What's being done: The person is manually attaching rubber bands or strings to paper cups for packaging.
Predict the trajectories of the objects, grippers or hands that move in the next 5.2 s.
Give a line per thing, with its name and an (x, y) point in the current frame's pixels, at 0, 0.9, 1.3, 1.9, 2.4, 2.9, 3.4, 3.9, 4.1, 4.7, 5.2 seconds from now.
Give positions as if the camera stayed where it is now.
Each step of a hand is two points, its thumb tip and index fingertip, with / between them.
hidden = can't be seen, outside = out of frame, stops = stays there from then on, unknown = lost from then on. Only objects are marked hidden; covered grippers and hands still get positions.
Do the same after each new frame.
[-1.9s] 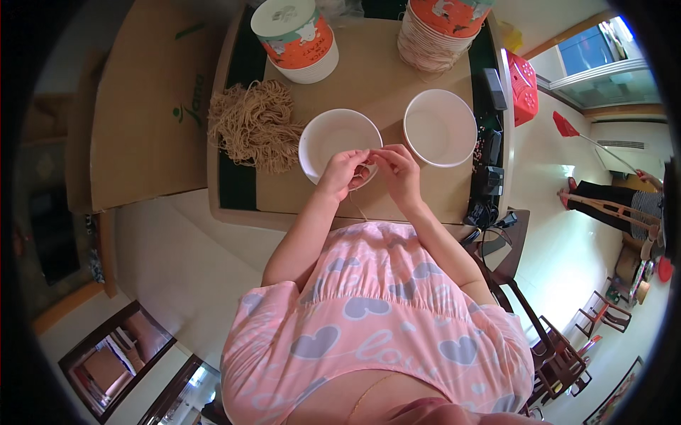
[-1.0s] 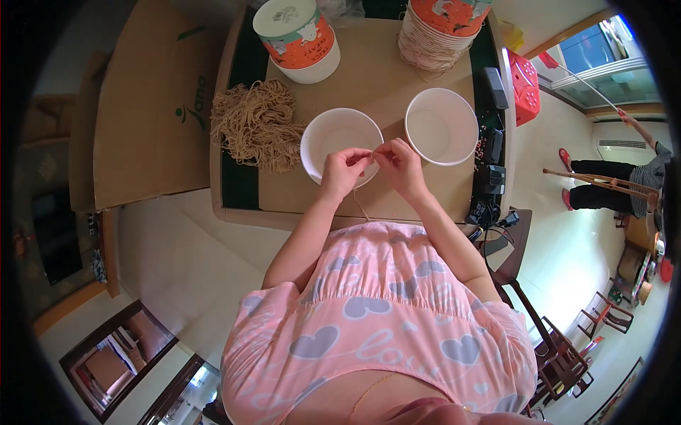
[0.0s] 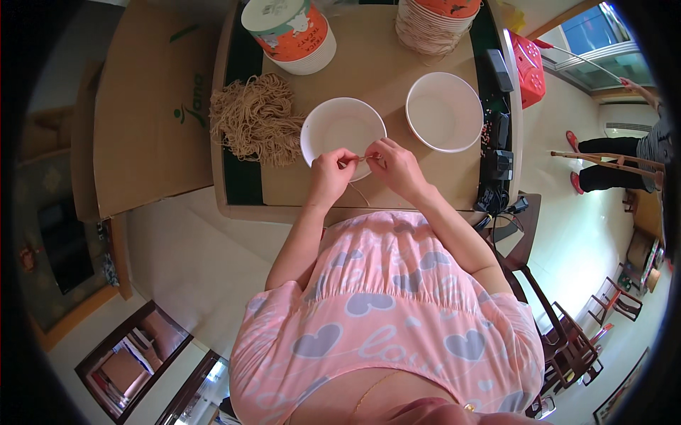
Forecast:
orange paper cup with white inside: (343, 138) (340, 143) (339, 157) (339, 162) stops

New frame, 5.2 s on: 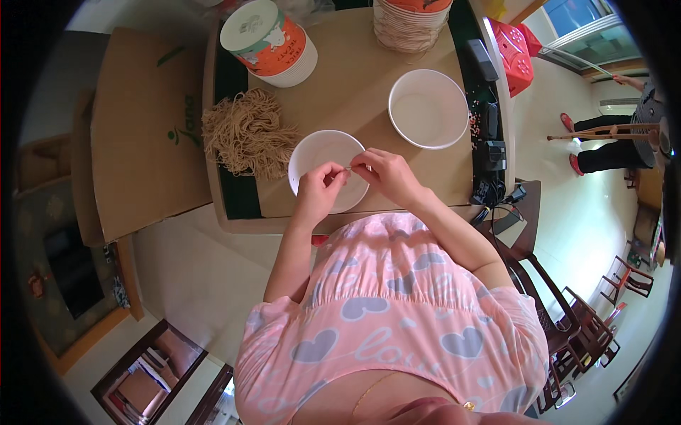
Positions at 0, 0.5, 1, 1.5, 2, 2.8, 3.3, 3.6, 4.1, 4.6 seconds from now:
orange paper cup with white inside: (329, 170) (328, 169) (330, 167) (328, 169) (321, 172) (341, 177) (365, 187) (380, 188) (356, 188) (361, 169)
tan twine string: (349, 169) (365, 184) (368, 174) (355, 171) (348, 172) (297, 171) (344, 205) hidden hidden hidden
left hand: (343, 173)/(344, 175) (358, 192)/(360, 195) (359, 183)/(363, 181) (339, 180)/(341, 179) (334, 175)/(335, 174) (286, 177)/(279, 171) (320, 183)/(312, 173) (365, 195)/(345, 167) (355, 189)/(328, 164) (378, 194)/(363, 155)
right hand: (359, 169)/(358, 164) (373, 175)/(374, 171) (412, 176)/(409, 171) (459, 158)/(464, 141) (364, 172)/(364, 160) (360, 141)/(358, 130) (407, 210)/(389, 193) (370, 221)/(361, 213) (396, 220)/(384, 220) (413, 214)/(397, 206)

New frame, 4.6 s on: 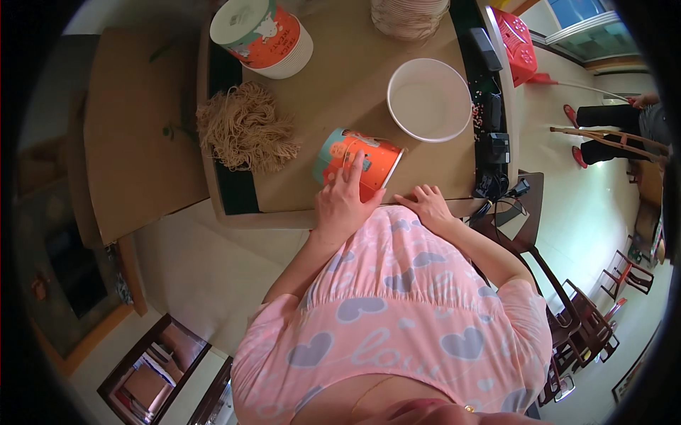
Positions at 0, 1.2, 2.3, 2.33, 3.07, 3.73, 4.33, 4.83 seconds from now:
orange paper cup with white inside: (359, 164) (350, 146) (349, 147) (347, 146) (349, 145) (354, 144) (358, 143) (350, 146)
tan twine string: hidden (308, 142) (315, 167) (318, 173) (321, 166) (330, 164) (333, 160) (320, 165)
left hand: (377, 189)/(360, 149) (331, 204)/(329, 195) (324, 199)/(324, 185) (332, 200)/(332, 185) (368, 195)/(364, 193) (375, 180)/(374, 181) (378, 173)/(382, 167) (378, 162)/(377, 161)
right hand: (413, 208)/(397, 199) (418, 199)/(416, 190) (395, 195)/(391, 161) (393, 194)/(389, 160) (377, 189)/(369, 169) (390, 187)/(391, 186) (394, 172)/(393, 171) (376, 188)/(374, 181)

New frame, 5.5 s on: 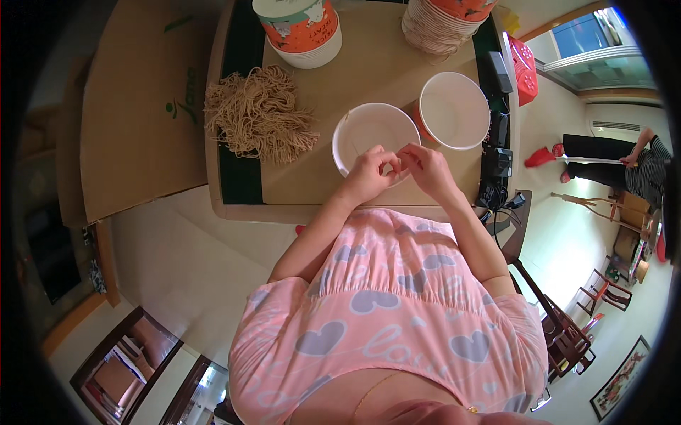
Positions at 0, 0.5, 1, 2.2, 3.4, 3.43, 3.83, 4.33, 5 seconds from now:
orange paper cup with white inside: (376, 145) (375, 142) (359, 147) (355, 149) (357, 151) (358, 151) (358, 152) (356, 161) (359, 167)
tan twine string: (345, 158) (345, 156) (399, 160) (392, 157) (377, 164) stops
left hand: (395, 172)/(394, 168) (390, 172)/(393, 167) (393, 157)/(396, 163) (386, 159)/(387, 154) (371, 164)/(369, 162) (370, 164)/(369, 163) (371, 166)/(369, 165) stops
right hand: (405, 159)/(403, 157) (403, 161)/(401, 158) (403, 166)/(403, 161) (397, 160)/(400, 156) (387, 167)/(387, 161) (387, 167)/(387, 161) (385, 171)/(383, 159) (385, 170)/(387, 166) (383, 172)/(383, 169)

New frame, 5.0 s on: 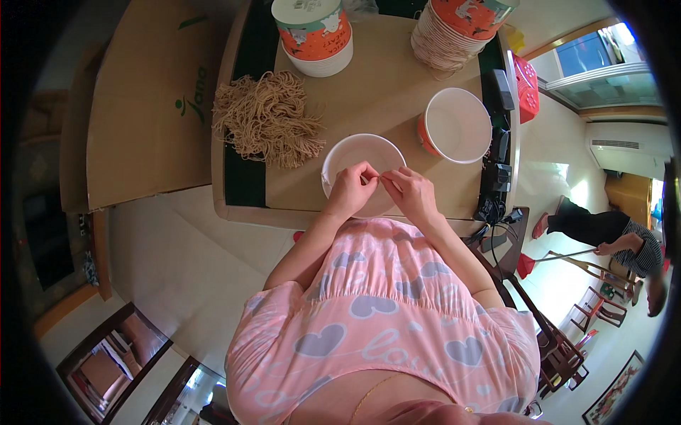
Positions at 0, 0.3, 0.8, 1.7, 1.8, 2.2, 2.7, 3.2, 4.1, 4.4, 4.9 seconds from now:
orange paper cup with white inside: (364, 175) (363, 173) (363, 174) (364, 173) (364, 174) (359, 186) (376, 196) (373, 158) outside outside outside
tan twine string: (380, 176) (380, 176) (382, 177) (395, 187) (400, 189) (400, 192) (374, 152) hidden hidden outside outside
left hand: (376, 177)/(374, 177) (377, 177)/(374, 177) (377, 178)/(376, 176) (389, 190)/(385, 190) (392, 195)/(387, 195) (388, 197)/(389, 195) (340, 166)/(344, 172) (328, 152)/(334, 144) outside (409, 24)/(412, 5) (337, 168)/(341, 164)
right hand: (387, 182)/(387, 179) (387, 181)/(387, 177) (389, 180)/(389, 177) (402, 185)/(405, 182) (406, 186)/(410, 184) (408, 178)/(409, 174) (406, 151)/(405, 154) (417, 154)/(406, 137) (528, 17)/outside (496, 89)/(492, 77) (487, 132)/(494, 117)

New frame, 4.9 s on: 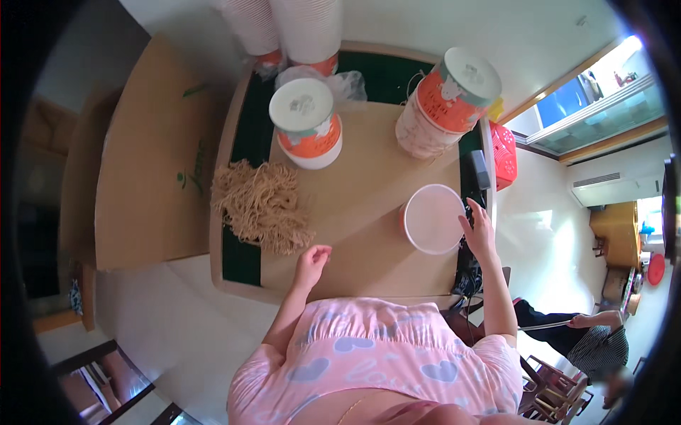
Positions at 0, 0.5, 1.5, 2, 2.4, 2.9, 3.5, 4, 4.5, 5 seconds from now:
orange paper cup with white inside: (433, 219) (387, 222) (382, 229) (382, 229) (382, 229) (382, 229) (382, 229) (381, 228) (371, 231) (364, 217)
tan twine string: hidden hidden hidden (316, 266) (324, 281) (336, 279) (380, 289) (413, 253) (407, 240) (394, 252)
left hand: (326, 254)/(329, 250) (304, 245)/(304, 243) (284, 224)/(282, 226) (349, 290)/(347, 287) (353, 305)/(353, 302) (362, 296)/(359, 293) (375, 293)/(373, 291) (384, 258)/(392, 242) (386, 252)/(382, 238) (395, 243)/(393, 232)
right hand: (462, 218)/(469, 202) (415, 231)/(422, 214) (371, 282)/(365, 277) (363, 286)/(359, 288) (362, 283)/(360, 283) (367, 287)/(361, 292) (389, 280)/(378, 279) (428, 245)/(426, 238) (410, 223)/(410, 221) (403, 247)/(402, 246)

